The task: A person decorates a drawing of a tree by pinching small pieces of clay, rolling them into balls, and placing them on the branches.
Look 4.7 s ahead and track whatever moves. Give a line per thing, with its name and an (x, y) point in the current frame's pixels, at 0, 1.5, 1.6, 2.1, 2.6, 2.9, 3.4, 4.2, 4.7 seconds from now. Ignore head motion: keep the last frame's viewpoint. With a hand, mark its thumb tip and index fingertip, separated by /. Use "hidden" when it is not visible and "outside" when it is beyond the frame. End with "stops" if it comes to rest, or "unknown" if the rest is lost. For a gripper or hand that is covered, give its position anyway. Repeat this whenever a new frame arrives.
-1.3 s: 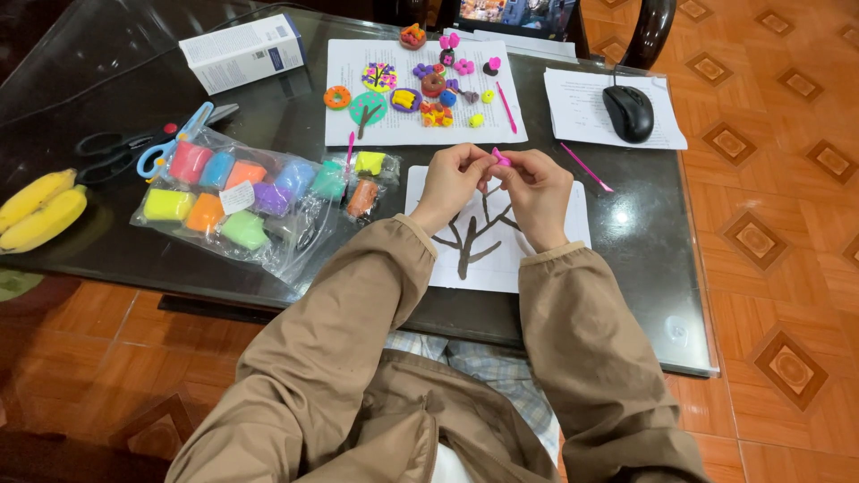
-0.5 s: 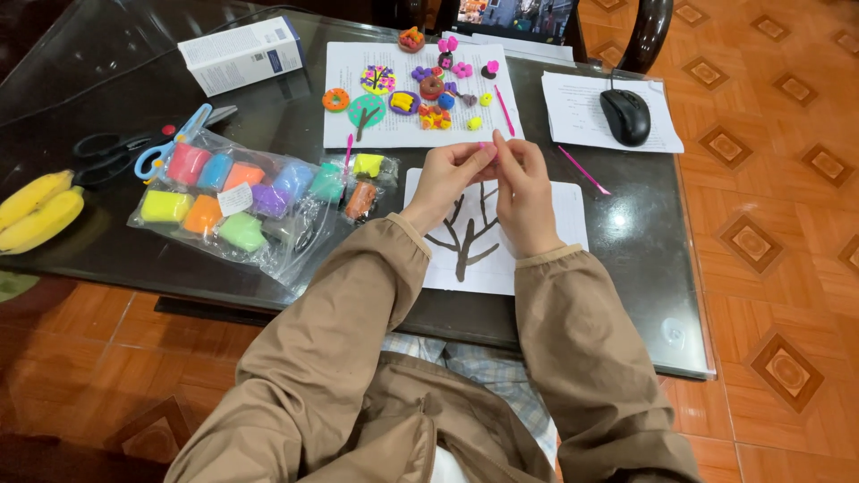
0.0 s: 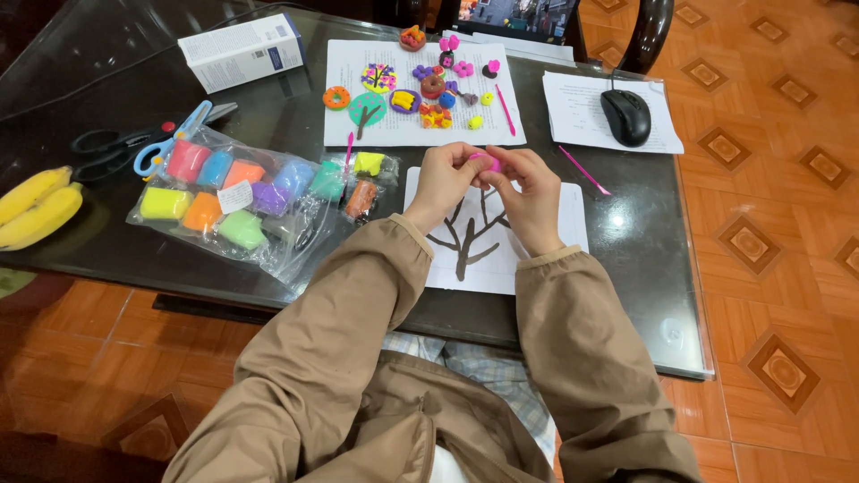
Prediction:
small lump of bright pink clay: (486, 161) (480, 159) (489, 160) (502, 162) (496, 152) (504, 170) (495, 167) (483, 175) (488, 175)
right hand: (481, 169)/(490, 145) (492, 165)/(488, 177) (497, 164)/(496, 177) (527, 150)/(512, 181) (511, 157)/(511, 144) (525, 162)/(523, 157) (509, 163)/(508, 150) (469, 186)/(482, 138) (472, 190)/(488, 142)

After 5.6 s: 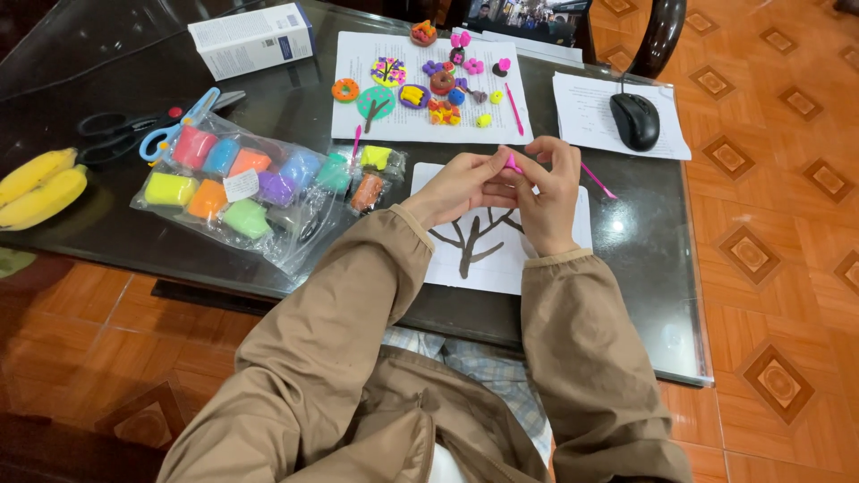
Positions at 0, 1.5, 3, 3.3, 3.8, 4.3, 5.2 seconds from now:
small lump of bright pink clay: (513, 164) (510, 169) (497, 174) (508, 172) (529, 161) (515, 170) (516, 171)
left hand: (513, 147)/(529, 170) (509, 160)/(513, 170) (508, 162)/(510, 161) (509, 160)/(513, 164) (519, 158)/(528, 177) (514, 162)/(523, 170) (512, 157)/(514, 187)
right hand: (507, 164)/(505, 150) (511, 161)/(512, 162) (476, 191)/(491, 142) (497, 176)/(499, 148) (530, 158)/(523, 168) (509, 170)/(508, 130) (505, 169)/(507, 165)

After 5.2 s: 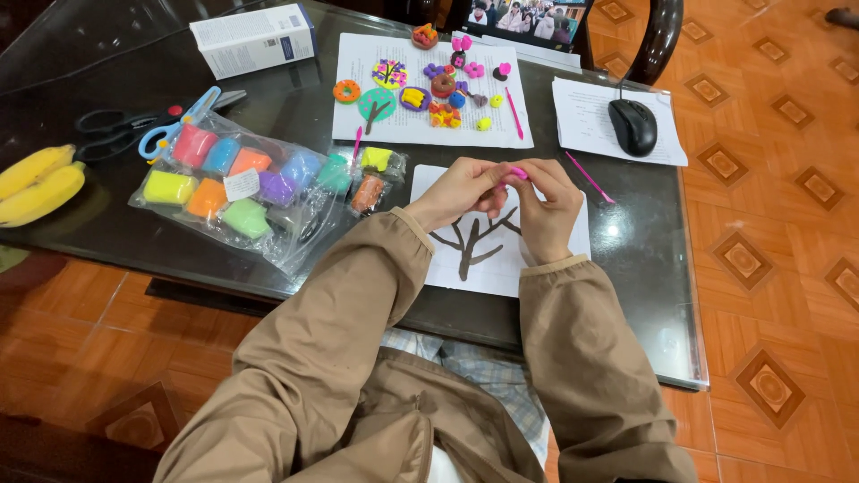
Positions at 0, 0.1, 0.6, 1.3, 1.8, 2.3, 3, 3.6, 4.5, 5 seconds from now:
small lump of bright pink clay: (517, 173) (513, 177) (504, 166) (496, 163) (501, 180) (502, 174) (503, 180) (509, 182) (502, 164) (503, 179)
left hand: (513, 159)/(515, 189) (511, 155)/(519, 189) (500, 155)/(505, 163) (509, 161)/(519, 169) (508, 159)/(522, 186) (511, 177)/(516, 167) (508, 185)/(507, 171) (505, 178)/(503, 189) (514, 172)/(509, 174) (495, 180)/(503, 191)
right hand: (506, 171)/(508, 167) (512, 170)/(511, 170) (511, 172)/(502, 143) (494, 182)/(503, 137) (492, 186)/(499, 168) (514, 166)/(512, 170) (505, 177)/(504, 178) (511, 173)/(509, 179) (522, 183)/(506, 143) (496, 180)/(502, 165)

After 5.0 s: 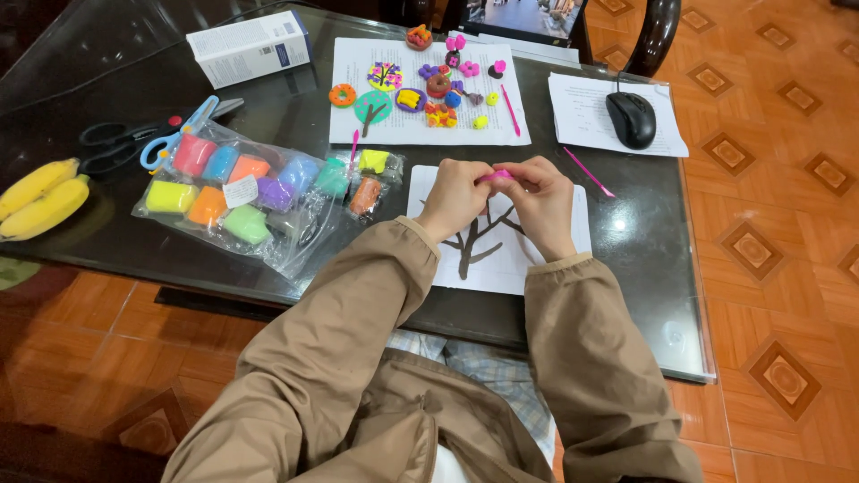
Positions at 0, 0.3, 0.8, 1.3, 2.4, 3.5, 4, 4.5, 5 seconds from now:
left hand: (491, 178)/(500, 188) (491, 184)/(496, 193) (506, 159)/(515, 162) (499, 166)/(508, 170) (472, 128)/(531, 155) (479, 146)/(514, 132) (436, 160)/(463, 113) (408, 203)/(415, 129) (434, 117)/(468, 102)
right hand: (492, 177)/(498, 162) (496, 174)/(501, 172) (511, 171)/(507, 136) (490, 179)/(490, 145) (489, 180)/(479, 153) (507, 136)/(512, 79) (457, 179)/(449, 106) (429, 193)/(425, 119) (431, 200)/(438, 130)

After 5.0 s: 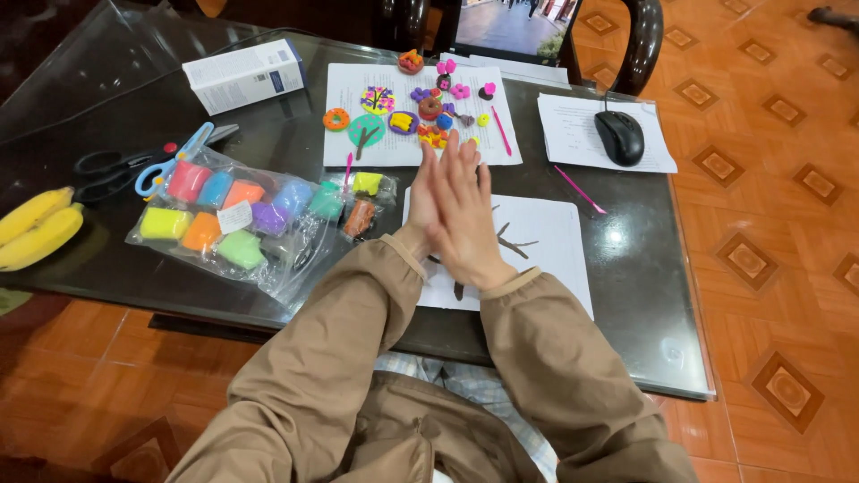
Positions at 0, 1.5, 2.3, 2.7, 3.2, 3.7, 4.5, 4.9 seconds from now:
left hand: (426, 143)/(459, 127) (421, 244)/(420, 178) (424, 232)/(431, 161) (417, 137)/(468, 118) (471, 173)/(502, 159) (444, 207)/(458, 135) (464, 159)/(490, 147) (420, 217)/(430, 141)
right hand: (424, 227)/(430, 158) (446, 211)/(447, 146) (443, 216)/(446, 144) (454, 193)/(463, 133) (489, 184)/(497, 114) (460, 198)/(463, 128) (483, 176)/(488, 110) (448, 196)/(455, 123)

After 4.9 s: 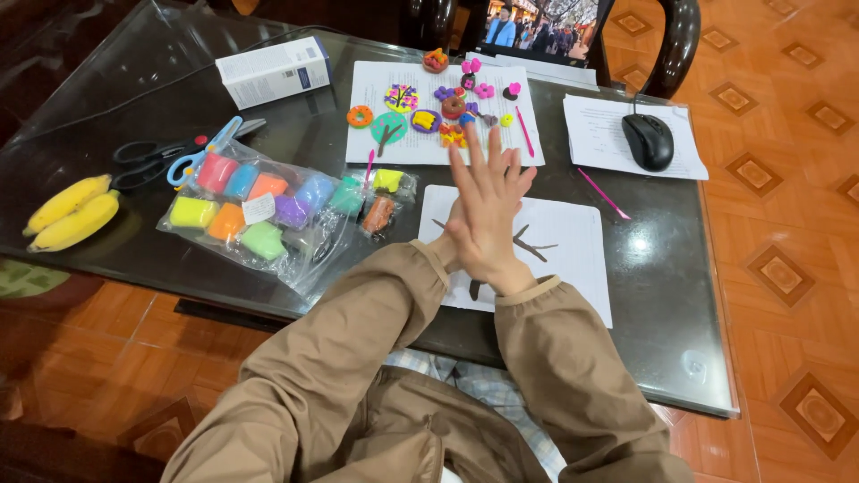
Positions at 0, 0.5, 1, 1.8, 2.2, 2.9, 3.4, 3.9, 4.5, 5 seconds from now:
left hand: (443, 219)/(456, 144) (452, 164)/(491, 122) (453, 142)/(492, 128) (443, 210)/(457, 145) (439, 137)/(479, 116) (441, 137)/(478, 112) (463, 141)/(505, 124) (479, 149)/(516, 139) (485, 156)/(522, 142) (448, 199)/(477, 138)
right hand: (472, 199)/(481, 125) (443, 228)/(445, 149) (469, 196)/(475, 133) (481, 193)/(483, 128) (471, 206)/(478, 138) (445, 232)/(444, 161) (474, 205)/(478, 137) (483, 196)/(482, 130) (500, 190)/(506, 121) (476, 222)/(480, 136)

